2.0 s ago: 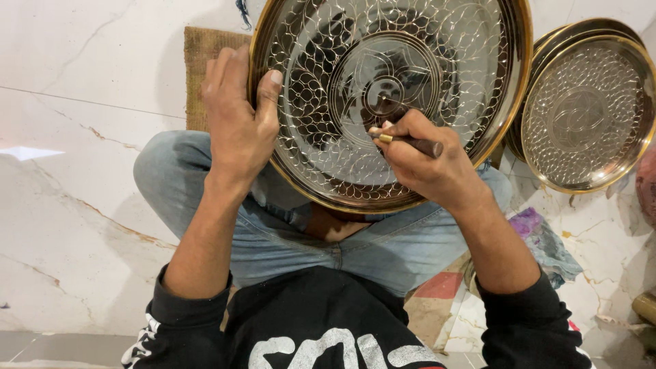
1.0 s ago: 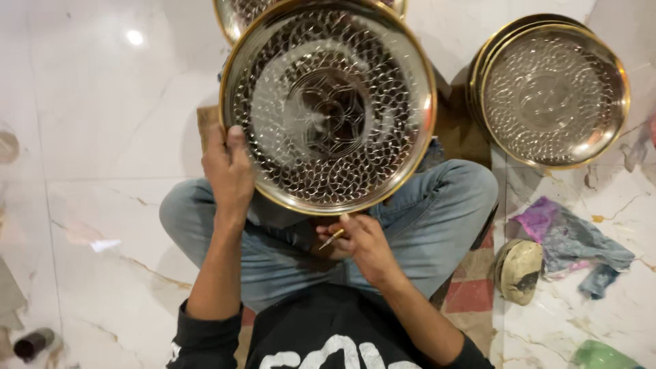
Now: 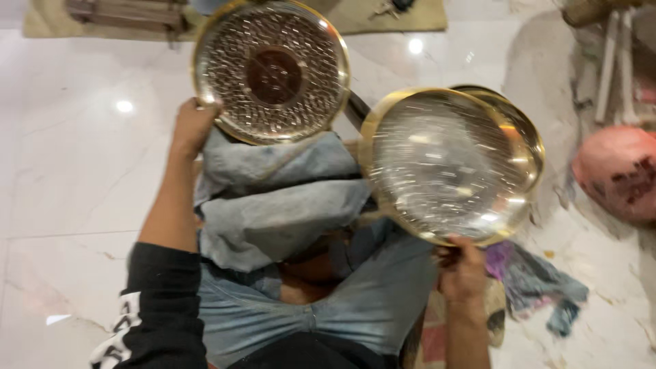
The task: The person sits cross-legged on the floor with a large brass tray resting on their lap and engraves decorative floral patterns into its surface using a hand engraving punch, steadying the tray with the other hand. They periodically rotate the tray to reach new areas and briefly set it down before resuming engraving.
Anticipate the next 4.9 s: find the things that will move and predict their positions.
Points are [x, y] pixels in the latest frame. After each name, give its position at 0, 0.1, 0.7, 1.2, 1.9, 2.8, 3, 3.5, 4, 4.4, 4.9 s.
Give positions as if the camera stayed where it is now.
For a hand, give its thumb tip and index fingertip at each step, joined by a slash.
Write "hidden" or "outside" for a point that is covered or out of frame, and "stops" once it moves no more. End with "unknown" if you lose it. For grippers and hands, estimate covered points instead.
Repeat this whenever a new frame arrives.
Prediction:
engraved brass tray: [444, 167] [486, 163] [497, 170] stops
engraved brass tray: [272, 73] [274, 72] [241, 71] [234, 100] [278, 152] [280, 153] [282, 152] [299, 154] stops
wooden-handled engraving tool: [449, 244] [463, 240] [478, 235] [456, 268] hidden hidden hidden hidden hidden hidden hidden
purple and blue-grey rag: [535, 283] [535, 283] [535, 283] [535, 283] [532, 276] [469, 248] [302, 220] [294, 224] [304, 239] [302, 192] [317, 198]
left hand: [231, 86]/[225, 87] [225, 84]/[223, 84] [160, 55]/[173, 66] [155, 123]/[165, 123] [199, 170]/[209, 170] [200, 177]/[209, 176] [202, 178]/[211, 171] [220, 182]/[233, 182] [219, 185]/[236, 196] [212, 189]/[232, 202] [217, 189]/[236, 204]
right hand: [456, 224]/[451, 226] [476, 213]/[478, 210] [490, 191]/[481, 201] [453, 231]/[451, 226] [494, 255]/[541, 265] [482, 257]/[500, 255] [326, 233]/[310, 224] [322, 221]/[322, 222] [334, 235]/[324, 219] [274, 171]/[269, 168] [294, 179]/[294, 179]

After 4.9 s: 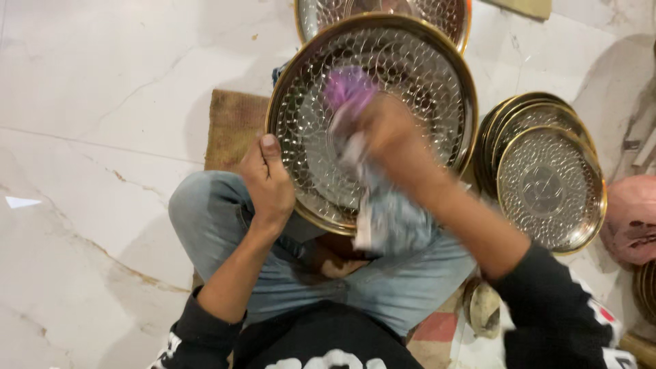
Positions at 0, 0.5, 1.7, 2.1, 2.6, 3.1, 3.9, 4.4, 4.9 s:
engraved brass tray: [372, 127] [366, 128] [365, 120] [363, 125] [359, 133] [361, 136] [365, 145] stops
wooden-handled engraving tool: hidden hidden hidden hidden [573, 269] [425, 210] [396, 204] stops
purple and blue-grey rag: [374, 174] [366, 201] [408, 160] [520, 246] [528, 262] stops
left hand: [267, 135]/[278, 155] [263, 132]/[272, 149] [262, 123]/[272, 133] [264, 122]/[266, 112] [268, 152]/[263, 137] [264, 148]/[259, 136] [271, 160]/[268, 159] stops
right hand: [346, 144]/[345, 143] [396, 172]/[385, 171] [397, 94]/[380, 92] [546, 224]/[541, 213] [543, 261]/[572, 265] [398, 195]/[407, 199] [372, 196]/[391, 201] [370, 195]/[386, 204] [372, 194]/[389, 208]

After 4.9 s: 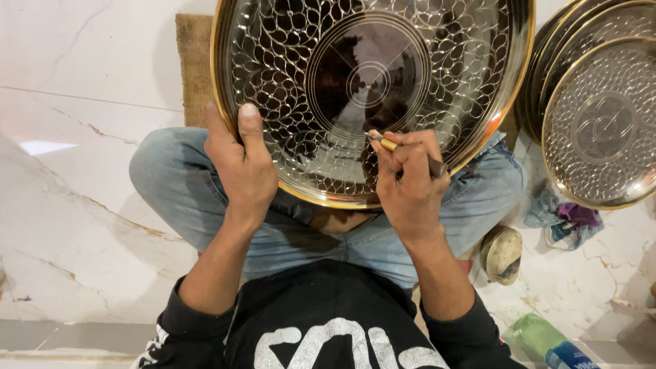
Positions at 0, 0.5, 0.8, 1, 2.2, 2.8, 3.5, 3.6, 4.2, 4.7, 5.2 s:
engraved brass tray: [370, 79] [370, 77] [374, 78] [378, 79] [384, 79] [384, 79] [380, 77] [378, 77] [374, 80] stops
wooden-handled engraving tool: [405, 153] [434, 129] [431, 120] [407, 129] [406, 126] [406, 124] [418, 129] [453, 123] [432, 119] [432, 128] [421, 147]
left hand: [248, 105]/[247, 103] [250, 104]/[252, 100] [254, 105]/[253, 101] [255, 99]/[253, 97] [262, 97]/[261, 96] [258, 95]/[256, 94] [253, 96]/[253, 94] [252, 102]/[251, 96] [254, 115]/[253, 110] stops
right hand: [379, 142]/[397, 160] [401, 117]/[417, 123] [398, 112]/[421, 118] [374, 118]/[395, 128] [373, 117]/[397, 137] [376, 129]/[405, 141] [393, 136]/[416, 147] [408, 117]/[433, 131] [400, 112]/[421, 129] [399, 114]/[417, 134] [392, 131]/[407, 157]

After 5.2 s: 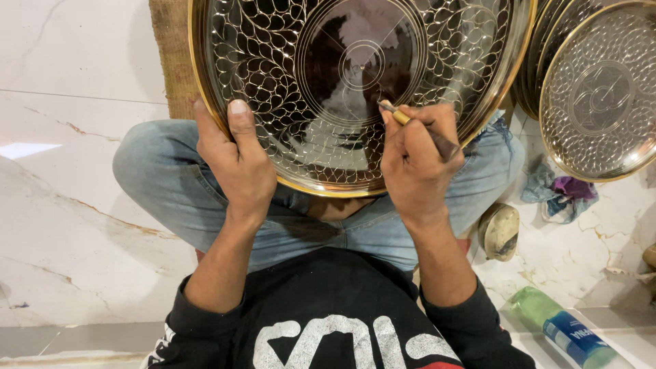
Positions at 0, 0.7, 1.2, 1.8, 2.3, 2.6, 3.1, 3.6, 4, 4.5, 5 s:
engraved brass tray: [362, 60] [360, 57] [356, 53] [363, 45] [366, 53] [367, 54] [367, 55] [373, 55] [380, 57] stops
wooden-handled engraving tool: [416, 128] [416, 132] [464, 157] [439, 133] [407, 130] [405, 132] [416, 126] [403, 100] stops
left hand: [238, 102]/[238, 97] [239, 99]/[240, 94] [229, 111]/[216, 112] [239, 49]/[227, 39] [244, 69]/[239, 68] [245, 70]/[238, 70] [242, 72]/[238, 74] [252, 70]/[247, 74] [257, 73]/[251, 74] [258, 74]/[255, 77] [253, 72]/[248, 75]
right hand: [387, 113]/[402, 139] [383, 119]/[407, 139] [436, 146]/[456, 166] [412, 114]/[426, 137] [378, 121]/[394, 132] [377, 123]/[395, 136] [383, 116]/[407, 134] [372, 94]/[391, 106] [371, 92]/[391, 114] [370, 100]/[396, 120] [376, 107]/[400, 117]

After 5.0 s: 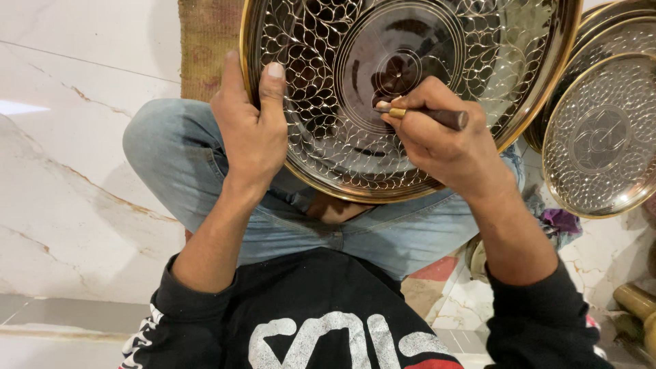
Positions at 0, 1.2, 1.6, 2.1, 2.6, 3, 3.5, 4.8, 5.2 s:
engraved brass tray: [402, 68] [394, 69] [389, 70] [390, 72] [387, 72] [386, 72] [387, 70] [382, 51] [385, 60]
wooden-handled engraving tool: [419, 115] [463, 114] [443, 117] [443, 122] [434, 140] [421, 153] [413, 156] [426, 155] [414, 140]
left hand: [276, 64]/[269, 67] [268, 70]/[259, 71] [265, 70]/[257, 73] [264, 74]/[258, 76] [263, 71]/[256, 69] [260, 69]/[255, 74] [263, 70]/[259, 71] [262, 49]/[257, 42] [262, 66]/[258, 71]
right hand: [390, 116]/[413, 130] [421, 105]/[447, 121] [411, 107]/[432, 126] [412, 109]/[434, 132] [406, 122]/[419, 149] [395, 132]/[407, 158] [388, 138]/[399, 163] [398, 139]/[414, 159] [387, 127]/[404, 142]

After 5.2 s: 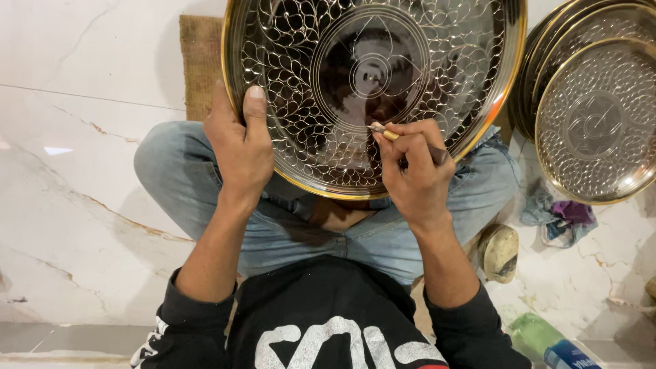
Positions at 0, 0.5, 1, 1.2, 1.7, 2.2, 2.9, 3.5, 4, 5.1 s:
engraved brass tray: [371, 71] [370, 73] [376, 73] [379, 73] [384, 74] [386, 75] [387, 74] [384, 76] [377, 77] [376, 80]
wooden-handled engraving tool: [407, 142] [406, 147] [419, 129] [402, 115] [405, 122] [409, 123] [411, 121] [418, 132] [436, 119] [433, 132]
left hand: [257, 87]/[255, 92] [252, 91]/[250, 86] [260, 90]/[257, 95] [262, 91]/[259, 94] [267, 93]/[263, 100] [267, 93]/[265, 102] [266, 89]/[265, 90] [262, 89]/[263, 94] [259, 106]/[256, 98] [258, 104]/[258, 100]
right hand: [380, 132]/[397, 145] [377, 138]/[397, 154] [388, 118]/[406, 132] [370, 105]/[389, 121] [375, 108]/[394, 135] [374, 115]/[397, 132] [386, 127]/[412, 137] [400, 139]/[420, 144] [404, 117]/[418, 124] [404, 116]/[421, 139]

